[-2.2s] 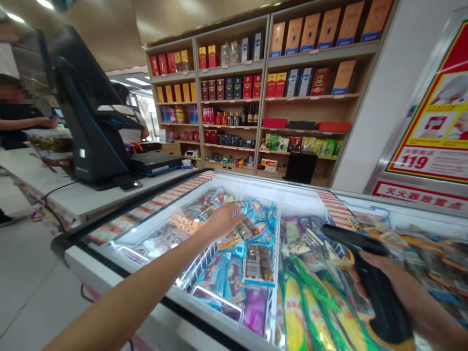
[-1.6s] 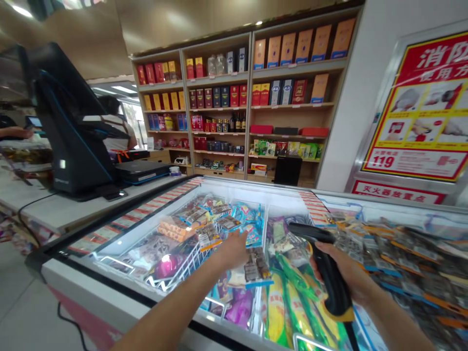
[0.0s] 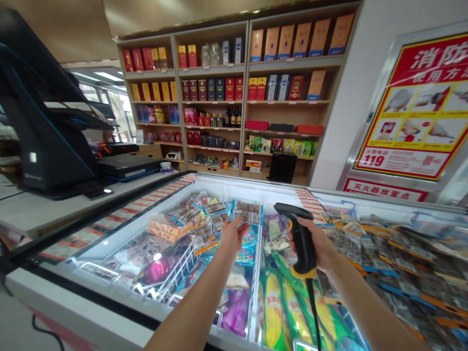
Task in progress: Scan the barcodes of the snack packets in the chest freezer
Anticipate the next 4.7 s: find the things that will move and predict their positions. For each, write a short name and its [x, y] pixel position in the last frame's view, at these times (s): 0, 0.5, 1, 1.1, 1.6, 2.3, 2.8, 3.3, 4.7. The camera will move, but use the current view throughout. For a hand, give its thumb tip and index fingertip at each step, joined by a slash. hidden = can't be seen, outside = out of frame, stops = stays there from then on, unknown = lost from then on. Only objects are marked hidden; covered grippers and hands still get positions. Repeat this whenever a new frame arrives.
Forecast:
black and yellow barcode scanner: [301, 238] [309, 230] [318, 223] [319, 235] [304, 274] [307, 275] [306, 231] [312, 274] [422, 265]
blue-edged clear snack packet: [246, 213] [280, 218] [274, 213] [264, 214] [250, 204] [247, 205] [245, 205] [244, 203] [293, 228]
left hand: [241, 216]/[236, 214] [279, 227]/[278, 226] [271, 218]/[270, 216] [262, 216]/[260, 214] [250, 210]/[247, 207] [247, 210]/[243, 207] [244, 208]/[242, 207] [242, 207]/[241, 206] [288, 225]/[290, 225]
right hand: [296, 220]/[291, 228] [307, 214]/[300, 217] [315, 211]/[309, 211] [313, 218]/[309, 221] [293, 249]/[292, 263] [295, 249]/[292, 259] [299, 225]/[299, 234] [297, 249]/[298, 268] [404, 236]/[404, 247]

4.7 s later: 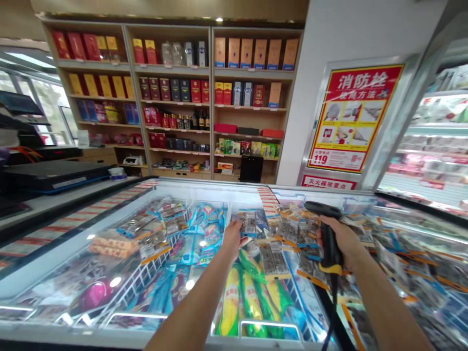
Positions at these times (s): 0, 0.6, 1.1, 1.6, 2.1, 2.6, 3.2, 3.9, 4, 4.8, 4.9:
black and yellow barcode scanner: [328, 237] [370, 244] [294, 228] [265, 228] [255, 238] [247, 247] [241, 255] [236, 268] stops
blue-edged clear snack packet: [247, 223] [289, 225] hidden hidden hidden hidden hidden hidden hidden hidden hidden
blue-edged clear snack packet: [174, 223] [174, 223] [168, 230] [192, 230] [202, 232] [202, 232] [189, 212] [185, 213] stops
left hand: [241, 222]/[244, 221] [293, 231]/[283, 217] [198, 226]/[195, 218] [197, 234]/[202, 230] [207, 234]/[204, 218] [209, 234]/[200, 228] [197, 217]/[198, 213] [192, 216]/[193, 211] stops
right hand: [319, 217]/[319, 225] [357, 225]/[358, 231] [285, 212]/[286, 220] [257, 214]/[258, 218] [246, 223]/[247, 232] [238, 231]/[239, 242] [231, 237]/[232, 249] [225, 247]/[226, 259] stops

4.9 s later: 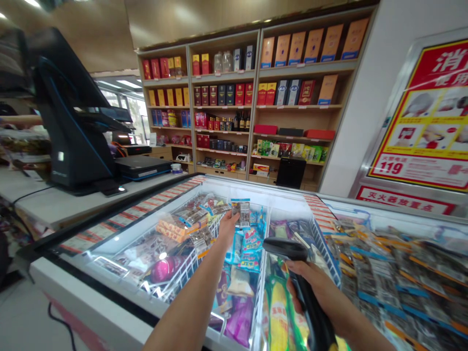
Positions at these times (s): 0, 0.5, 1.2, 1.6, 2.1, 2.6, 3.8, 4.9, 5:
black and yellow barcode scanner: [301, 289] [298, 289] [301, 292] [303, 290] [309, 290] [314, 292] [316, 295] [289, 268] [286, 278]
left hand: [241, 214]/[241, 210] [231, 208]/[237, 207] [224, 207]/[238, 207] [218, 204]/[239, 206] [219, 204]/[240, 207] [220, 202]/[241, 205] [220, 204]/[238, 204] [230, 206]/[236, 204] [230, 206]/[236, 204]
right hand: [287, 262]/[290, 274] [285, 268]/[284, 282] [285, 266]/[282, 278] [289, 263]/[289, 279] [293, 261]/[296, 284] [297, 267]/[295, 290] [300, 271]/[299, 292] [272, 247]/[274, 255] [272, 261]/[273, 268]

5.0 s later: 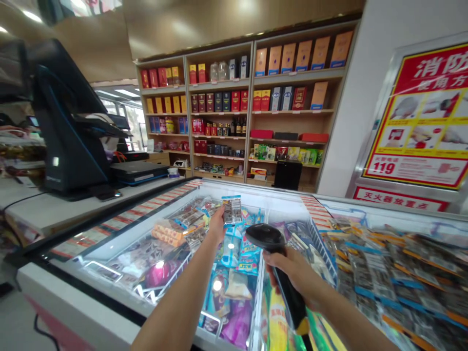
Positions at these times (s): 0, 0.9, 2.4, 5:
black and yellow barcode scanner: [282, 273] [286, 287] [286, 293] hidden
blue-edged clear snack packet: [232, 210] [232, 208] [233, 208] [377, 243]
left hand: [227, 205]/[233, 204] [226, 207]/[232, 204] [226, 206]/[231, 204] [375, 257]/[364, 231]
right hand: [267, 256]/[269, 263] [272, 261]/[274, 278] [272, 268]/[272, 291] unknown

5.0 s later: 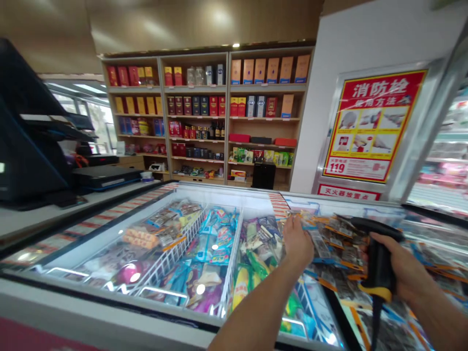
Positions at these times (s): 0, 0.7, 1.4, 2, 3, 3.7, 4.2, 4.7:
black and yellow barcode scanner: hidden [257, 239] [259, 239] [246, 250] [242, 259] [226, 259] stops
orange-edged clear snack packet: [170, 237] [180, 240] [208, 249] [213, 212] [210, 211] [206, 207] stops
left hand: [303, 233]/[299, 216] [178, 235]/[171, 231] [203, 240]/[213, 236] [212, 213]/[212, 211] [208, 211]/[210, 210] [203, 208]/[206, 205] stops

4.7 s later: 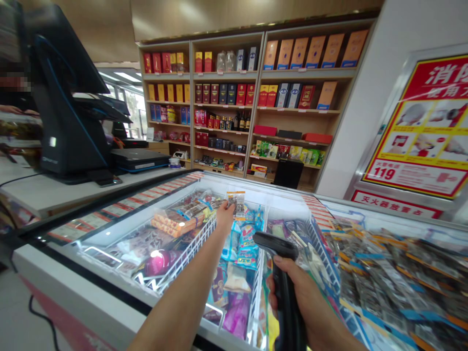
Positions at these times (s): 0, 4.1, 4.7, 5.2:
black and yellow barcode scanner: [283, 285] [294, 285] [296, 283] [411, 278]
orange-edged clear snack packet: [236, 204] [235, 204] [236, 204] [280, 215]
left hand: [234, 205]/[236, 202] [229, 201]/[231, 200] [229, 202]/[231, 201] [274, 212]/[276, 211]
right hand: [273, 258]/[271, 277] [280, 258]/[281, 276] [282, 255]/[283, 270] [387, 246]/[391, 265]

